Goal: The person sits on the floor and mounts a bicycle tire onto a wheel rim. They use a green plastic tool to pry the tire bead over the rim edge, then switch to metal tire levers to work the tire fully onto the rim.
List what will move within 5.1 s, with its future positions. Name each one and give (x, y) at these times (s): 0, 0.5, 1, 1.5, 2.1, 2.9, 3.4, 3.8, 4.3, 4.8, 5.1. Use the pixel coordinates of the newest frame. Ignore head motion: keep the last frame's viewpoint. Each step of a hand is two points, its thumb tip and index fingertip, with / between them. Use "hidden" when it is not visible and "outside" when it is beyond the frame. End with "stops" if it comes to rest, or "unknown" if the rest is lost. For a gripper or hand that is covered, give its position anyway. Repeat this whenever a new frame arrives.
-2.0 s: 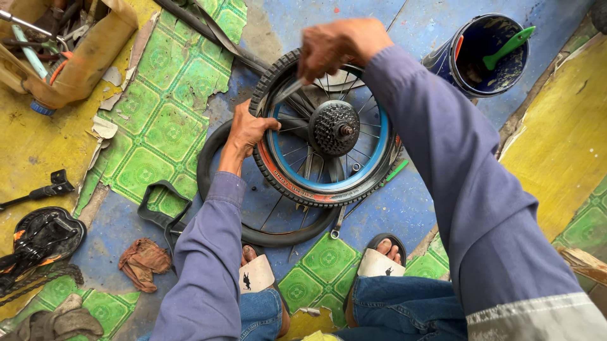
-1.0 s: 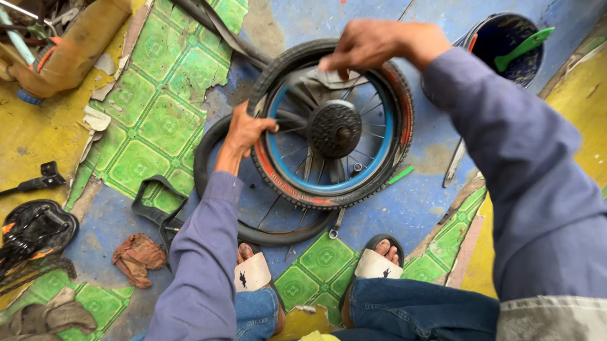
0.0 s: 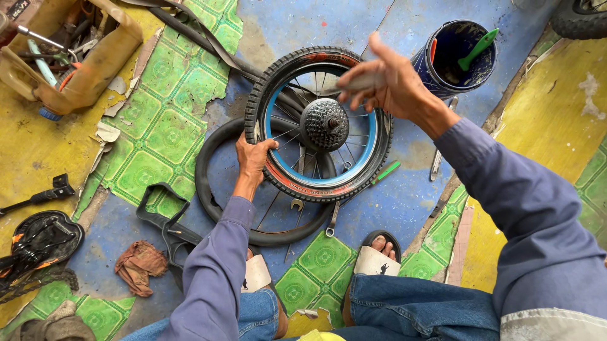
long flat metal tire lever: (358, 83) (326, 112) (311, 114) (309, 111) (308, 103) (244, 106) (280, 102) (324, 109) (311, 107) stops
left hand: (275, 142)/(266, 136) (271, 109)/(255, 86) (271, 115)/(257, 104) (272, 121)/(259, 106) (272, 123)/(259, 108) (271, 117)/(266, 112) (277, 120)/(257, 101) (274, 122)/(257, 105) (272, 122)/(259, 111) (271, 122)/(258, 113) (271, 120)/(254, 108)
right hand: (372, 47)/(343, 84) (331, 123)/(331, 105) (318, 127)/(313, 111) (318, 118)/(310, 107) (310, 111)/(306, 101) (274, 124)/(271, 110) (308, 118)/(316, 107) (340, 112)/(341, 107) (323, 112)/(328, 104) (336, 110)/(335, 105) (336, 118)/(327, 103)

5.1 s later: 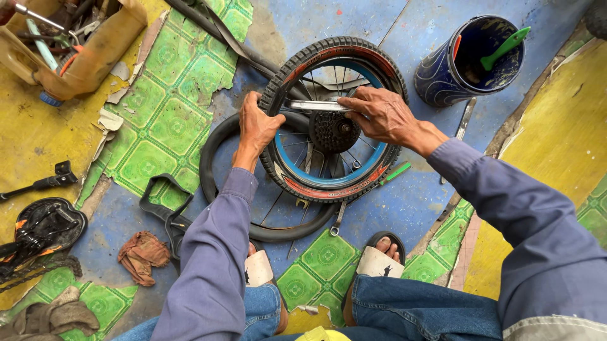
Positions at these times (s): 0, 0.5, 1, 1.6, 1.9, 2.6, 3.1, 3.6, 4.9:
long flat metal tire lever: (324, 105) (320, 102) (318, 101) (313, 105) (317, 107) (319, 99) (315, 98) (307, 102) (313, 98)
left hand: (279, 114)/(262, 100) (279, 116)/(266, 108) (278, 117)/(263, 104) (284, 117)/(263, 94) (284, 118)/(263, 97) (284, 118)/(268, 100) (284, 117)/(267, 103) (281, 116)/(260, 96) (285, 121)/(272, 114)
right hand: (348, 117)/(340, 101) (341, 113)/(333, 99) (336, 110)/(326, 98) (331, 112)/(322, 100) (337, 116)/(327, 101) (333, 105)/(328, 94) (329, 103)/(325, 95) (326, 109)/(323, 103) (324, 101)/(320, 91)

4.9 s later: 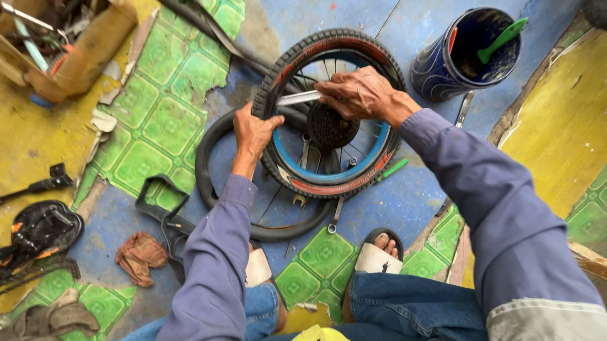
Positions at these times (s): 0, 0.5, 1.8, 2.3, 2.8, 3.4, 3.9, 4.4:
long flat metal tire lever: (308, 96) (310, 100) (344, 72) (340, 114) (334, 127) (330, 127) (332, 123) (330, 121)
left hand: (281, 120)/(268, 112) (281, 119)/(272, 113) (278, 93)/(269, 107) stops
right hand: (319, 98)/(315, 88) (325, 105)/(324, 90) (336, 100)/(332, 95) (327, 109)/(325, 105) (320, 121)/(317, 115) (316, 120)/(312, 116) stops

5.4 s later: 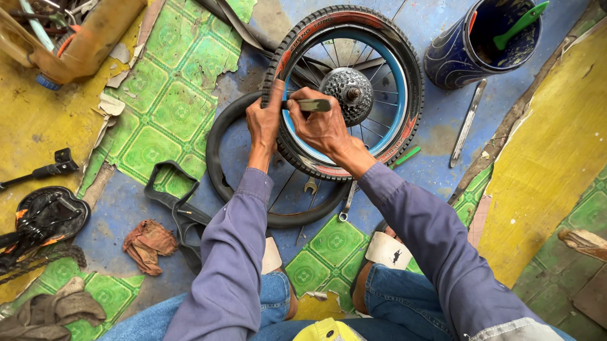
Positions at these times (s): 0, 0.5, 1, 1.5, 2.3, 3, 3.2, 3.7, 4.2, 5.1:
small bicycle wheel with blue rim and black tire: (343, 94) (345, 95) (357, 98) (360, 91) (356, 91) (360, 91) stops
long flat metal tire lever: (311, 105) (321, 102) (301, 108) (276, 152) (288, 177) (273, 163) (283, 174) (316, 187) (336, 182) (317, 172)
left hand: (276, 85)/(280, 104) (286, 88)/(288, 100) (289, 97)/(292, 109) (299, 104)/(293, 96) (291, 120)/(305, 124) (289, 129)/(304, 122) (296, 116)/(307, 125) (299, 127)/(309, 130) (302, 125)/(308, 126) (303, 124)/(313, 125)
right hand: (289, 102)/(293, 102) (298, 101)/(300, 100) (292, 110)/(297, 105) (293, 142)/(284, 122) (291, 182)/(289, 174) (285, 159)/(290, 153) (284, 177)/(287, 175) (318, 201)/(311, 183) (332, 169)/(316, 172) (315, 183)/(317, 162)

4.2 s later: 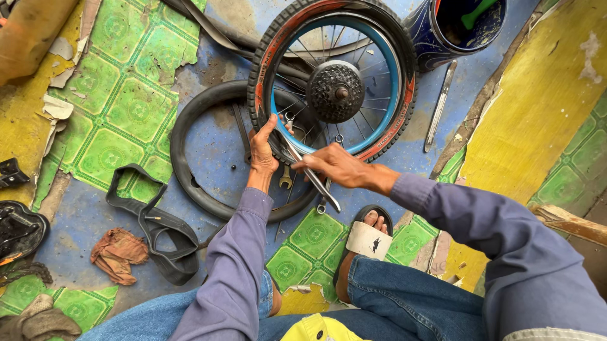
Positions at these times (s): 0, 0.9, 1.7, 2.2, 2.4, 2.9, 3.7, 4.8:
long flat metal tire lever: (312, 175) (292, 166) (295, 165) (302, 162) (276, 187) (336, 157) (315, 123) (514, 25)
left hand: (273, 117)/(280, 118) (274, 116)/(285, 116) (277, 115)/(288, 114) (274, 113)/(282, 112) (270, 107)/(282, 108) (281, 120)/(272, 111) (273, 91)/(275, 101) (279, 100)/(259, 95)
right hand: (306, 162)/(290, 166) (290, 177)/(292, 155) (296, 175)/(298, 151) (303, 171)/(299, 151) (290, 212)/(281, 187) (341, 166)/(334, 149) (321, 127)/(327, 128) (508, 24)/(504, 26)

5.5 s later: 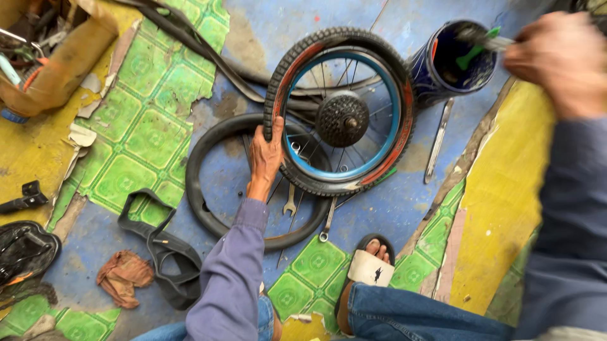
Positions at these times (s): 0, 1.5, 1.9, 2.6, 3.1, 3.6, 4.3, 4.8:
long flat metal tire lever: (503, 44) (325, 158) (334, 159) (333, 146) (332, 157) (335, 146) (339, 136) (334, 157)
right hand: (495, 54)/(508, 48) (327, 158)/(329, 154) (325, 160)/(331, 160) (325, 148)/(329, 148) (326, 164)/(322, 151) (318, 152)/(332, 152) (319, 146)/(333, 144) (321, 158)/(334, 160)

